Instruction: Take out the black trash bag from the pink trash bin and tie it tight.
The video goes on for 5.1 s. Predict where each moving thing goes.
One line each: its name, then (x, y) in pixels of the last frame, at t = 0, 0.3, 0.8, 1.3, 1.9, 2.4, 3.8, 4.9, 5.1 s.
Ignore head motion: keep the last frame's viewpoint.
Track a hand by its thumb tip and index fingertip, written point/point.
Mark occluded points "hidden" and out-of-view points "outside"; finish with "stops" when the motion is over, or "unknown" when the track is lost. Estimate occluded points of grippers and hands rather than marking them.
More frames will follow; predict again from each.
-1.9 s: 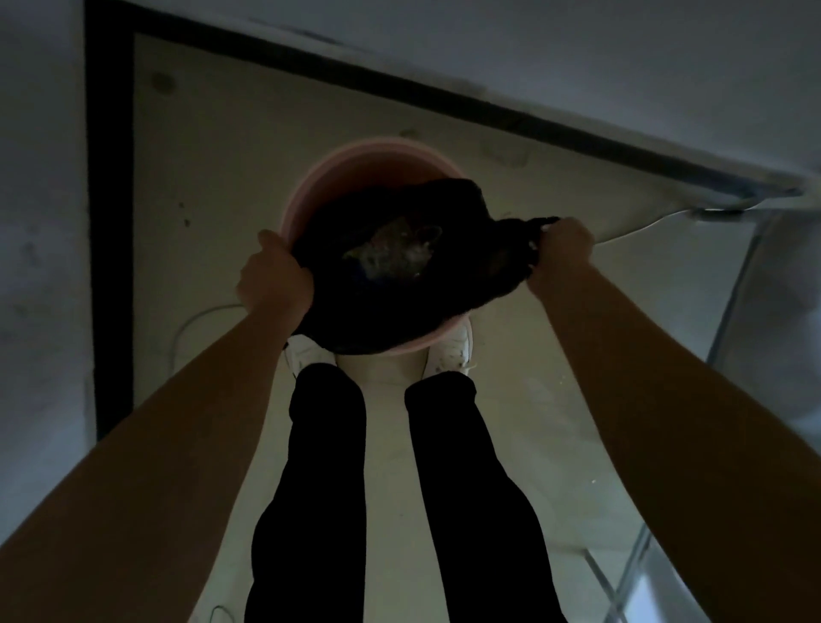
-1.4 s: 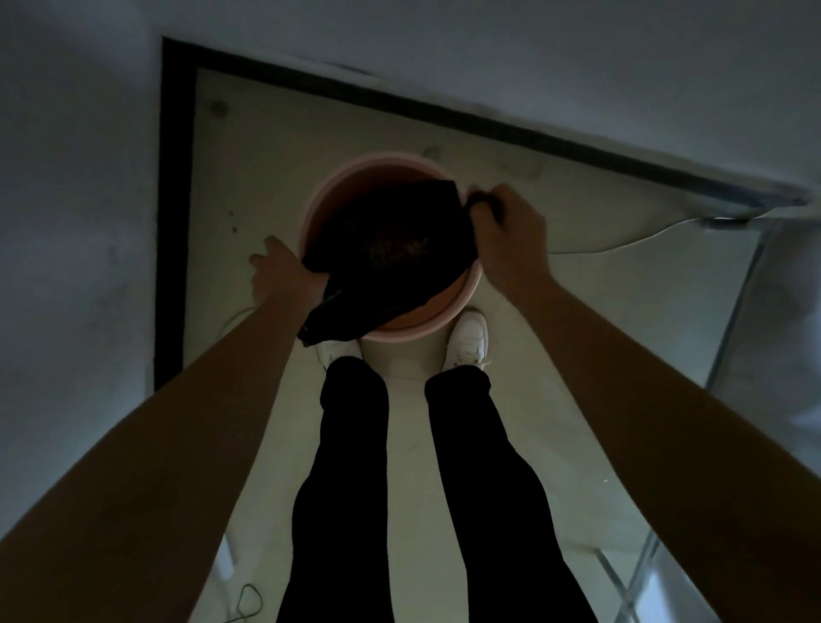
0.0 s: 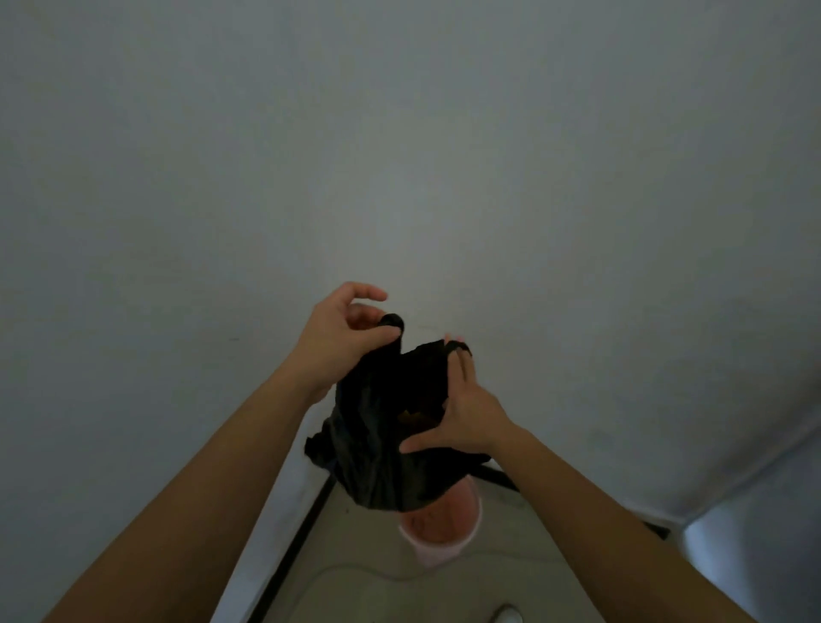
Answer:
black trash bag: (391, 430) (352, 551) (432, 575) (448, 543) (505, 524) (452, 520) (420, 528) (408, 510) (424, 537)
left hand: (397, 333)/(389, 303) (389, 350)/(375, 317) (423, 440)/(391, 389) (400, 399)/(391, 407) (446, 482)/(446, 472) (429, 463)/(440, 467) (367, 360)/(414, 404) (376, 345)/(374, 401) (327, 349)/(351, 397)
right hand: (404, 450)/(449, 339) (347, 473)/(354, 424) (406, 479)/(393, 475) (495, 382)/(498, 395) (524, 294)/(506, 297) (529, 286)/(514, 278) (446, 397)/(436, 405) (422, 441)/(406, 431) (423, 436)/(419, 435)

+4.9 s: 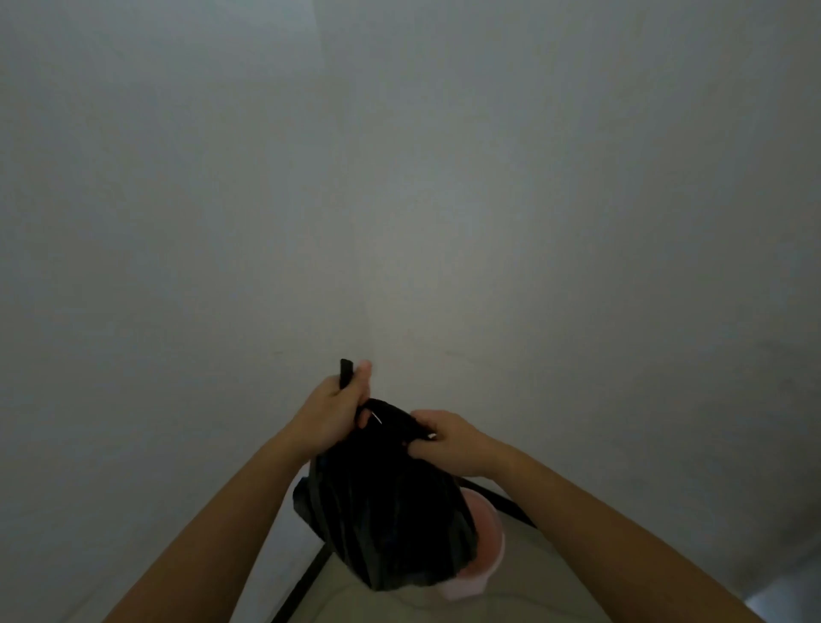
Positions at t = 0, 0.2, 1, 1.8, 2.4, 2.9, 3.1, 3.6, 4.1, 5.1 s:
black trash bag: (387, 504) (398, 528) (366, 492) (382, 465) (389, 478) (399, 500) (389, 508) (401, 517) (371, 532) (347, 472)
left hand: (370, 360)/(365, 405) (334, 361)/(351, 402) (308, 347)/(332, 392) (322, 335)/(347, 369) (357, 364)/(349, 366) (339, 385)/(362, 404) (374, 400)/(349, 401) (381, 409)/(398, 420) (391, 410)/(415, 449) (363, 416)/(322, 409)
right hand: (410, 448)/(399, 439) (409, 443)/(405, 441) (442, 365)/(452, 406) (440, 395)/(464, 414) (434, 388)/(423, 394) (431, 397)/(425, 412) (422, 412)/(413, 416) (400, 437)/(398, 444) (371, 363)/(366, 382) (427, 402)/(410, 404)

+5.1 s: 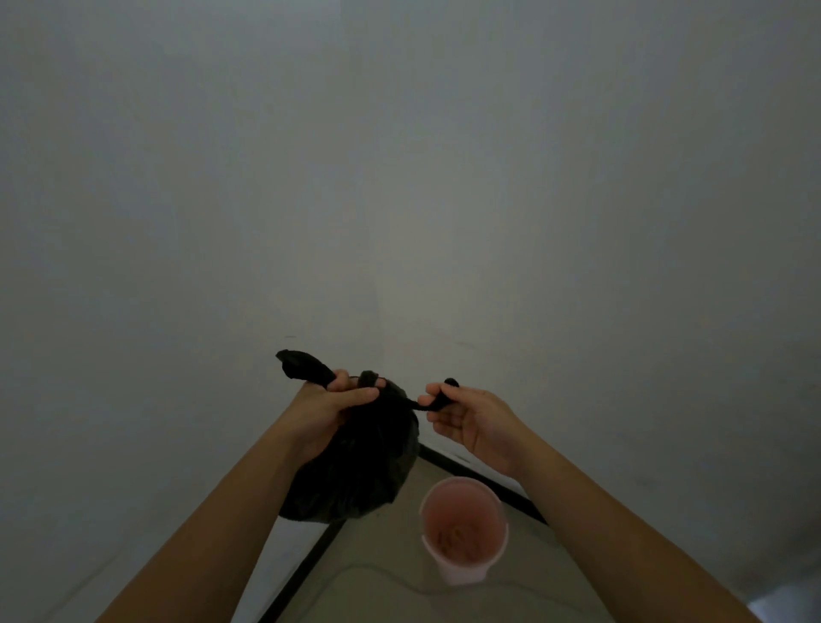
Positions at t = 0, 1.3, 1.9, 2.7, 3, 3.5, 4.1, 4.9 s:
black trash bag: (359, 456) (385, 439) (386, 437) (374, 456) (374, 460) (385, 443) (352, 428) (280, 517)
left hand: (376, 401)/(335, 393) (348, 359)/(358, 366) (352, 391)/(350, 376) (356, 388)/(353, 375) (357, 385)/(359, 372) (336, 352)/(339, 368) (340, 343)/(345, 360) (170, 506)/(165, 504)
right hand: (441, 390)/(424, 391) (398, 394)/(388, 386) (401, 397)/(396, 387) (379, 382)/(375, 371) (381, 378)/(378, 378) (402, 347)/(408, 345) (387, 367)/(390, 346) (311, 466)/(303, 460)

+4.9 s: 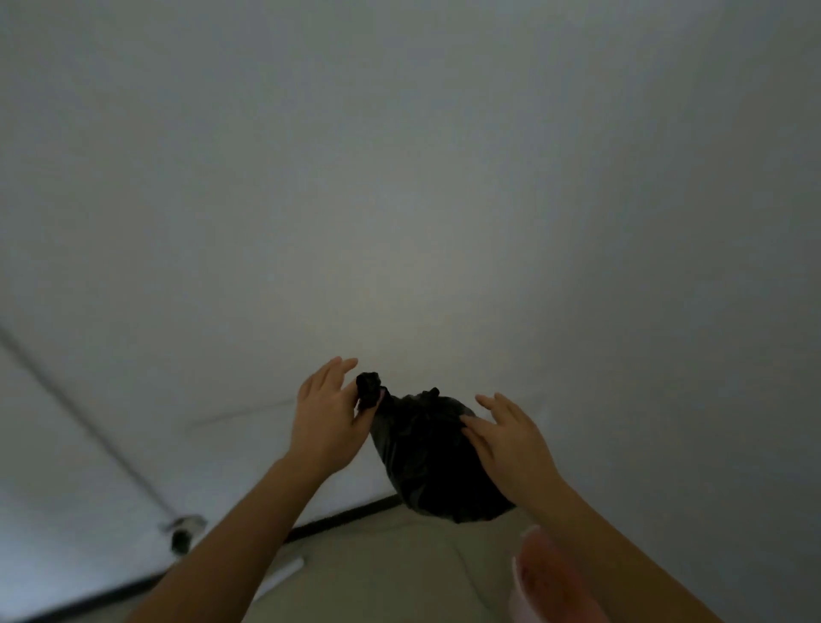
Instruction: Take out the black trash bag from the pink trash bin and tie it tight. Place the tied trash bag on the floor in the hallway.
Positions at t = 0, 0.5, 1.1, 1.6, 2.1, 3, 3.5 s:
black trash bag: (434, 456) outside hidden hidden hidden hidden outside
left hand: (373, 394)/(365, 390) outside unknown
right hand: (473, 432)/(467, 422) (125, 620)/(141, 609) unknown

